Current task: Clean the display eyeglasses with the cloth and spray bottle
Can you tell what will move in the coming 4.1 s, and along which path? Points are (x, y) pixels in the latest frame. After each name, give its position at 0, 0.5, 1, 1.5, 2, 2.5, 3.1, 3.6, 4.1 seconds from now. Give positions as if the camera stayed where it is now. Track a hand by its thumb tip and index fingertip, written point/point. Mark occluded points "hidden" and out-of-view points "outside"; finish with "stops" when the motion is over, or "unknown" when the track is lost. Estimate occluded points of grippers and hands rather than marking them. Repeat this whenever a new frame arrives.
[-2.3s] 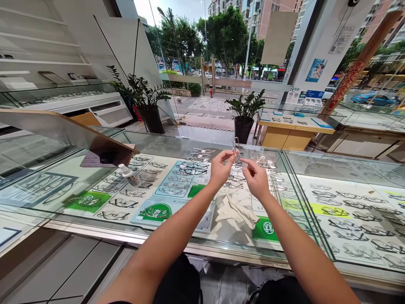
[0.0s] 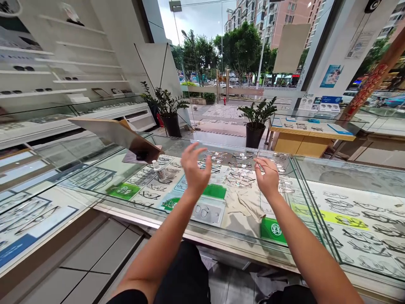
thin metal-framed eyeglasses: (263, 163) (265, 165) (268, 162) (262, 162) (248, 162) (247, 162) (254, 162) (261, 158) (261, 159)
small white spray bottle: (158, 170) (158, 170) (168, 165) (233, 159) (237, 163) (236, 163) (239, 169) (182, 153) (179, 159)
left hand: (209, 157)/(207, 151) (169, 166)/(150, 163) (178, 165)/(175, 164) (227, 143)/(234, 163) (239, 155)/(239, 168) (239, 156)/(239, 169) (247, 164)/(242, 174) (186, 152)/(181, 150) (182, 158)/(176, 156)
right hand: (257, 165)/(253, 160) (260, 165)/(255, 160) (261, 163)/(256, 160) (257, 165)/(252, 165) (248, 167)/(246, 174) (248, 167)/(246, 174) (259, 161)/(254, 165) stops

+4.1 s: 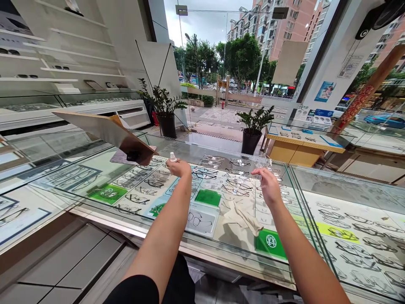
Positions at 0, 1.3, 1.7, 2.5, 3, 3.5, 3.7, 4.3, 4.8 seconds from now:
thin metal-framed eyeglasses: (262, 167) (277, 160) (271, 161) (254, 168) (246, 169) stops
beige cleaning cloth: (240, 217) (254, 204) (238, 180) (238, 172) (234, 177) (234, 177) (233, 179) (234, 178) (244, 166)
left hand: (178, 161)/(172, 159) (260, 194)/(258, 195) (250, 170)/(249, 171) (245, 167)/(241, 172) (244, 165)/(234, 176) (241, 160)/(235, 171) (242, 165)/(237, 174) (240, 160)/(237, 169) (243, 159)/(238, 163)
right hand: (260, 171)/(255, 174) (273, 163)/(269, 167) (269, 166)/(265, 169) (256, 175)/(252, 179) (247, 178)/(240, 182) (253, 177)/(246, 181) (246, 180)/(238, 183) (249, 176)/(242, 179) (251, 173)/(245, 177)

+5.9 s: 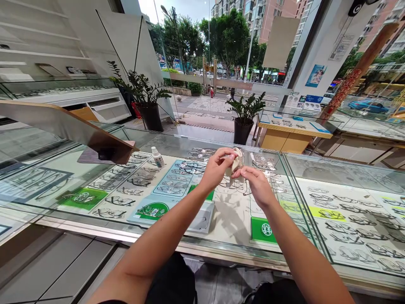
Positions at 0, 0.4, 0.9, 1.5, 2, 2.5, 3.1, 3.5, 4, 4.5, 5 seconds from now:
thin metal-framed eyeglasses: (238, 171) (238, 172) (237, 173) (238, 173) (238, 175) (237, 179) (240, 177) (239, 174) (238, 175) (239, 174) (235, 179)
left hand: (236, 156)/(236, 158) (237, 157)/(225, 160) (237, 157)/(235, 169) (240, 165)/(243, 162) (241, 168)/(241, 168) (241, 161)/(240, 165) (242, 164)/(240, 164) (241, 171)/(242, 163) (241, 170)/(242, 163) (236, 154)/(239, 163) (238, 155)/(236, 165)

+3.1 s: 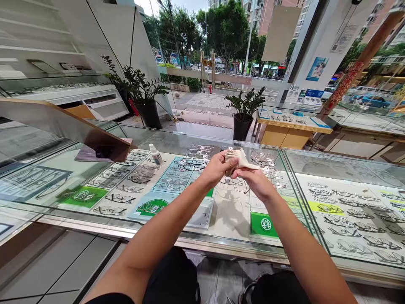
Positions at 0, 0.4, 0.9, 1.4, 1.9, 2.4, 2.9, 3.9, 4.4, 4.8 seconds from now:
thin metal-framed eyeglasses: (239, 173) (238, 170) (237, 171) (237, 170) (233, 175) (234, 175) (241, 167) (227, 170) (235, 168) (233, 168)
beige cleaning cloth: (241, 160) (239, 159) (237, 158) (240, 156) (238, 162) (236, 159) (229, 169) (228, 176) (242, 178) (239, 183)
left hand: (240, 160)/(239, 160) (240, 167)/(240, 160) (239, 167)/(241, 160) (234, 150)/(237, 159) (236, 151)/(234, 161) (233, 148)/(234, 159) (227, 152)/(230, 161) (236, 170)/(234, 172) (241, 167)/(242, 174) (244, 166)/(241, 175)
right hand: (236, 172)/(233, 176) (238, 170)/(235, 174) (240, 169)/(236, 174) (240, 166)/(236, 170) (233, 172)/(229, 174) (231, 171)/(228, 173) (248, 180)/(244, 187) (236, 159)/(239, 162) (244, 161)/(246, 164) (242, 162)/(243, 163)

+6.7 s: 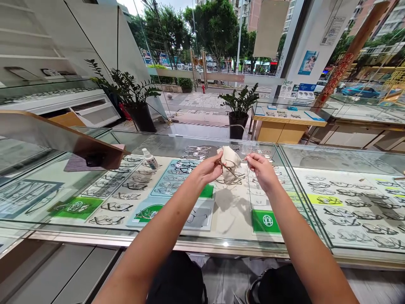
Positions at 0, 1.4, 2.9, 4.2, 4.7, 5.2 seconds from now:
thin metal-framed eyeglasses: (234, 169) (233, 182) (229, 174) stops
beige cleaning cloth: (230, 163) (229, 179) (231, 164) (233, 162) (230, 167) (229, 166)
left hand: (225, 153)/(227, 153) (238, 175)/(231, 177) (235, 158)/(231, 163) (237, 166)/(235, 162) (237, 166)/(234, 166) (234, 164)/(230, 166)
right hand: (246, 157)/(246, 161) (237, 178)/(241, 180) (234, 171)/(237, 175) stops

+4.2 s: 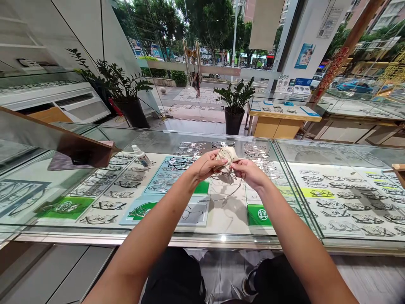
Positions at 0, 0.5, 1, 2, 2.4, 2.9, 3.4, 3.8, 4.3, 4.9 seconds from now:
thin metal-framed eyeglasses: (227, 171) (225, 170) (224, 171) (233, 173) (220, 191) (224, 155) (228, 157) (232, 159) (228, 157) (228, 156)
beige cleaning cloth: (227, 159) (224, 164) (223, 163) (219, 179) (216, 204) (224, 162) (225, 161) (232, 166) (228, 169) (227, 162)
left hand: (230, 162)/(228, 159) (230, 162)/(227, 162) (227, 161)/(224, 163) (221, 156)/(223, 165) (219, 181)/(214, 190) (223, 155)/(229, 157) (234, 163)/(233, 160) (235, 164)/(238, 164) (233, 156)/(231, 162) (234, 159)/(233, 158)
right hand: (229, 165)/(230, 167) (228, 167)/(232, 172) (229, 166)/(231, 170) (240, 173)/(247, 175) (237, 188)/(243, 196) (230, 144)/(240, 151) (230, 149)/(229, 152) (236, 148)/(235, 150) (231, 151)/(229, 153) (233, 151)/(232, 153)

